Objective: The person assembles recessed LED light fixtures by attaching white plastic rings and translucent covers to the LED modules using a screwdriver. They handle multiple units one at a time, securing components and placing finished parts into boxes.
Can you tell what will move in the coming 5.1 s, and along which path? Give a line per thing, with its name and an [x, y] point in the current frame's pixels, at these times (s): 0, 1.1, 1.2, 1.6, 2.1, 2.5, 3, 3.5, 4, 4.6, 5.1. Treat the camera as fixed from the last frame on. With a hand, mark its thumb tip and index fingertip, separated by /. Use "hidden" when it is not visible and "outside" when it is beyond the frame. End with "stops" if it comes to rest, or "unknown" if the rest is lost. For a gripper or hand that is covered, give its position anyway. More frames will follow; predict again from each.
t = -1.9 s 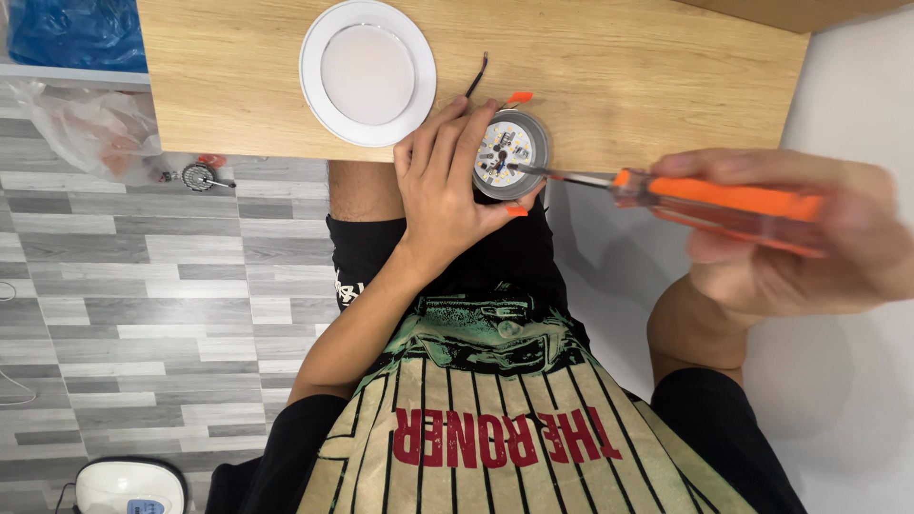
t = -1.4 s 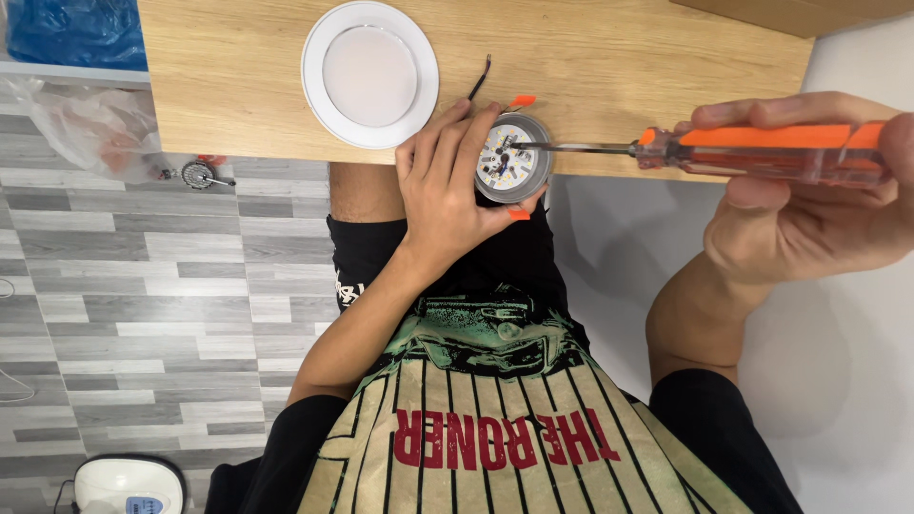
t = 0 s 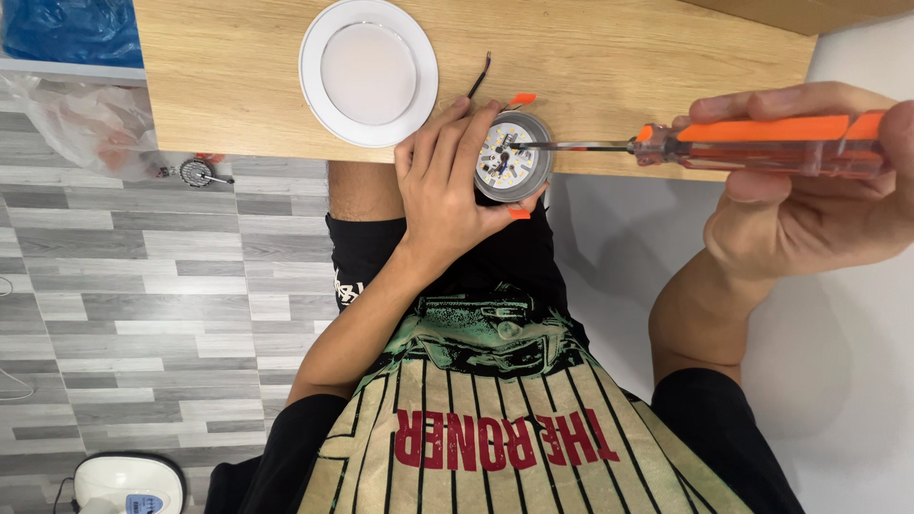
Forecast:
orange-handled screwdriver: [700, 146] [713, 80] [711, 76] [703, 95] [652, 160] [650, 172] [652, 162] [645, 174] [610, 195] [668, 210] [623, 164]
right hand: [774, 166]/outside [835, 64]/[828, 17] [837, 54]/[806, 48] [823, 79]/[846, 39] [665, 169]/[737, 194] [728, 231]/[670, 156] [752, 166]/[683, 140] [694, 195]/[776, 173] [683, 185]/[686, 218] [704, 234]/[694, 192] [558, 165]/[569, 141]

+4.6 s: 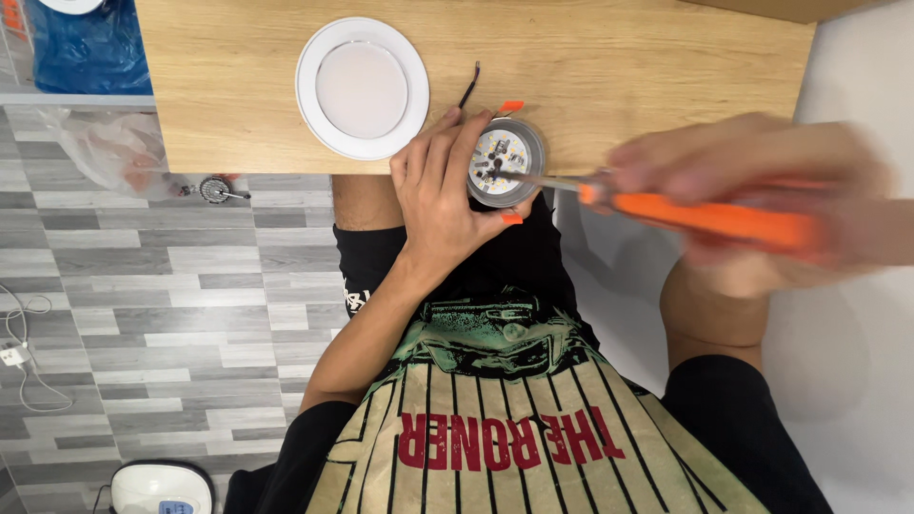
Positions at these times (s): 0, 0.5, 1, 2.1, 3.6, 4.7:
orange-handled screwdriver: [650, 206] [611, 161] [555, 170] [544, 167] [599, 254] [616, 296]
gray LED module with orange clips: [504, 161] [504, 160] [503, 159] [501, 160] [505, 216] [517, 265]
left hand: [538, 190]/[489, 128] [541, 190]/[490, 125] [551, 200]/[491, 118] [552, 204]/[491, 118] [457, 247]/[464, 196] [464, 297]/[472, 249]
right hand: [686, 228]/[675, 186] [546, 165]/[556, 141] [541, 177]/[535, 168] [519, 163]/[513, 157] [561, 221]/[566, 222] [574, 278]/[576, 275]

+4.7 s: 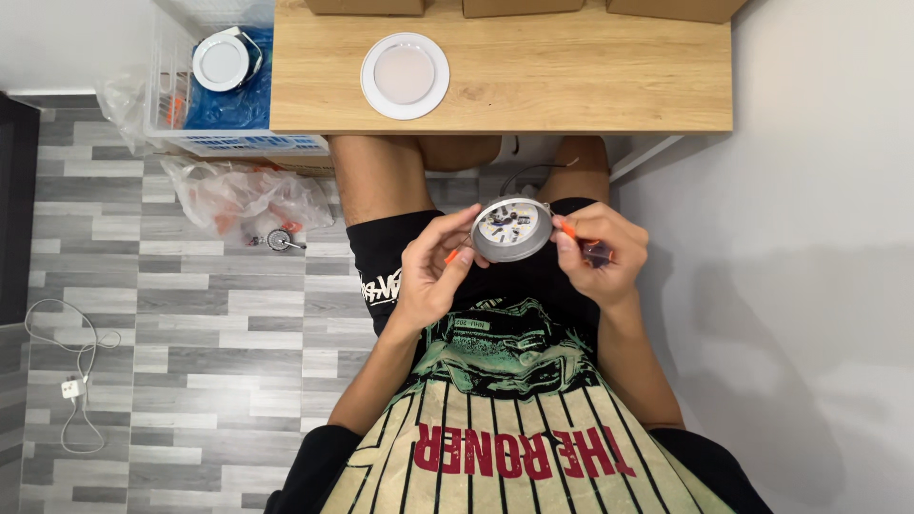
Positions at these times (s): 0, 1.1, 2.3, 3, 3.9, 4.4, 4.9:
orange-handled screwdriver: [596, 253] [515, 211] [546, 175] [587, 166] [629, 171] [628, 77] [583, 87]
gray LED module with orange clips: [511, 228] [453, 198] [459, 204] [513, 184] [424, 12] hidden hidden
left hand: [470, 257]/[476, 214] [436, 210]/[449, 185] [458, 193]/[470, 190] [507, 208]/[522, 185] [438, 71]/[423, 6] unknown
right hand: [559, 237]/[562, 240] [481, 210]/[475, 196] [512, 178]/[515, 175] [547, 162]/[546, 163] [724, 119]/[638, 152] [691, 84]/[674, 95] [613, 116]/[625, 95]

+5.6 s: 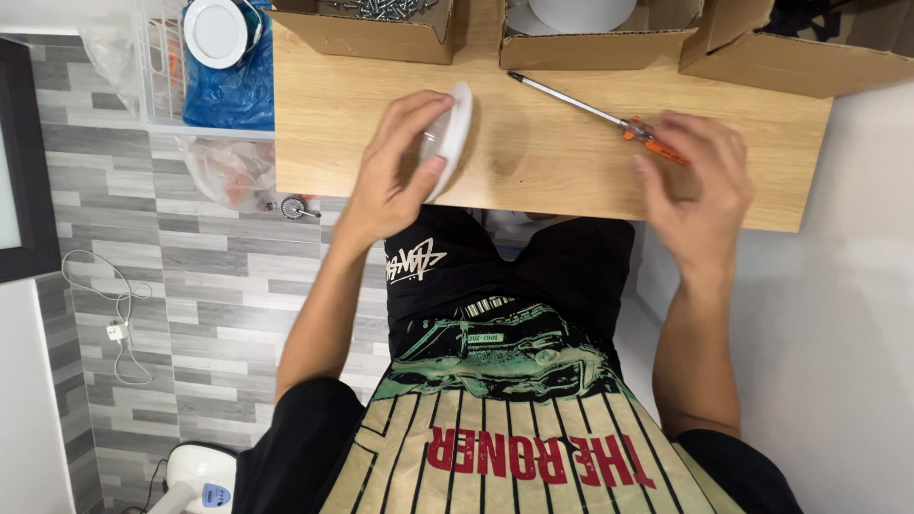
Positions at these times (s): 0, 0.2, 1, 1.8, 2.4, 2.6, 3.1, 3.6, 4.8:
white plastic trim ring: [448, 140] [454, 135] [634, 152] [573, 187] [562, 202] [573, 209] [565, 207] [556, 204] [627, 110]
translucent diffuser disc: [437, 140] [453, 136] [570, 8] outside stops
left hand: [442, 166]/[449, 111] [401, 134]/[443, 107] [553, 31]/[574, 18] [532, 165]/[559, 124] [526, 205]/[536, 192] [533, 219]/[546, 233] [528, 212]/[534, 198] [524, 210]/[526, 205] [494, 180]/[495, 170]
right hand: [640, 157]/[656, 141] [540, 206]/[557, 169] [658, 204]/[646, 189] [591, 220]/[594, 216] [598, 203]/[614, 184] [611, 197]/[625, 198] [616, 205]/[634, 192] [614, 204]/[628, 201] [705, 150]/[726, 121]

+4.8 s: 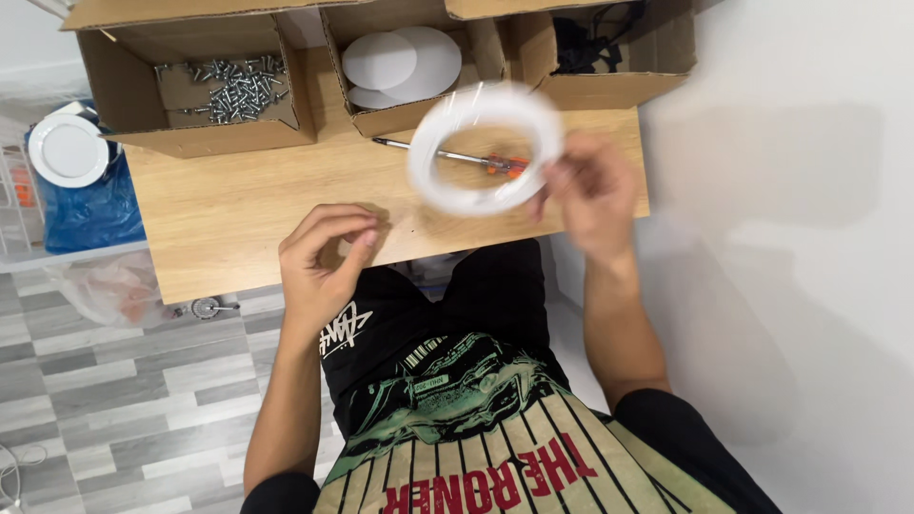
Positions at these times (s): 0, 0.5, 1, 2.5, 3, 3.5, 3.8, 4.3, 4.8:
white plastic trim ring: [484, 148] [492, 65] outside outside outside outside outside outside hidden
white plastic trim ring: [67, 150] [67, 150] [67, 150] hidden hidden hidden outside outside [378, 320]
translucent diffuser disc: [67, 150] [67, 150] [67, 150] hidden hidden hidden hidden hidden [357, 275]
white-rimmed LED module with metal clips: hidden hidden hidden hidden hidden [27, 179] outside outside [430, 354]

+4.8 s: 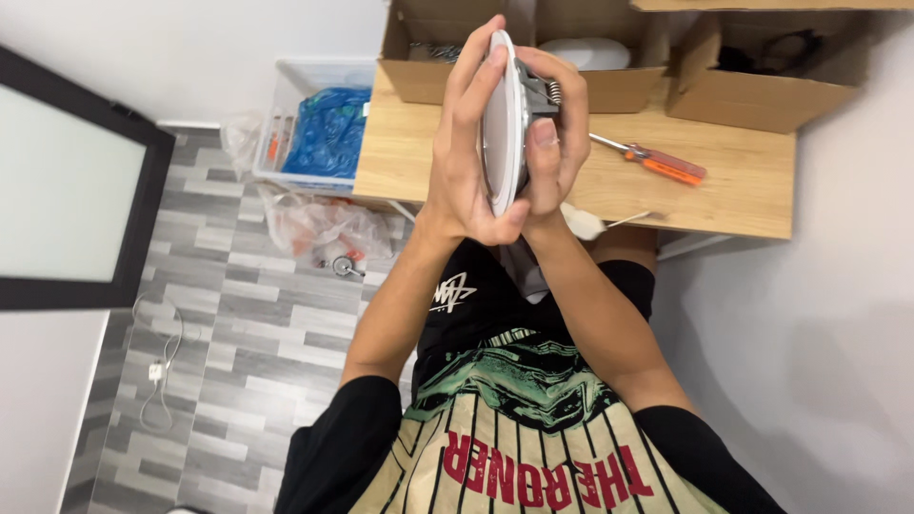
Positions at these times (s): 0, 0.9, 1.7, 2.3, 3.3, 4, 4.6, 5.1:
orange-handled screwdriver: [630, 151] [630, 151] [630, 151] [630, 151] [630, 151] [630, 151] [630, 151] [675, 161]
white plastic trim ring: [503, 126] [578, 94] [559, 111] [521, 120] [450, 152] stops
translucent diffuser disc: [493, 131] [551, 139] [545, 159] hidden [528, 156] stops
white-rimmed LED module with metal clips: [534, 117] [596, 94] [582, 111] [571, 127] [576, 150] [576, 176] [550, 195] [559, 196]
left hand: [527, 211]/[503, 65] [590, 174]/[575, 65] [585, 202]/[558, 81] [503, 134]/[529, 102] [432, 156]/[435, 138] [484, 190]/[443, 138] [581, 241]/[534, 166] [590, 238]/[544, 169]
right hand: [549, 132]/[523, 70] [607, 111]/[584, 83] [592, 121]/[568, 100] [598, 125]/[581, 103] [625, 129]/[583, 116] [624, 149]/[585, 138] [632, 180]/[643, 170] [707, 174]/[732, 163]

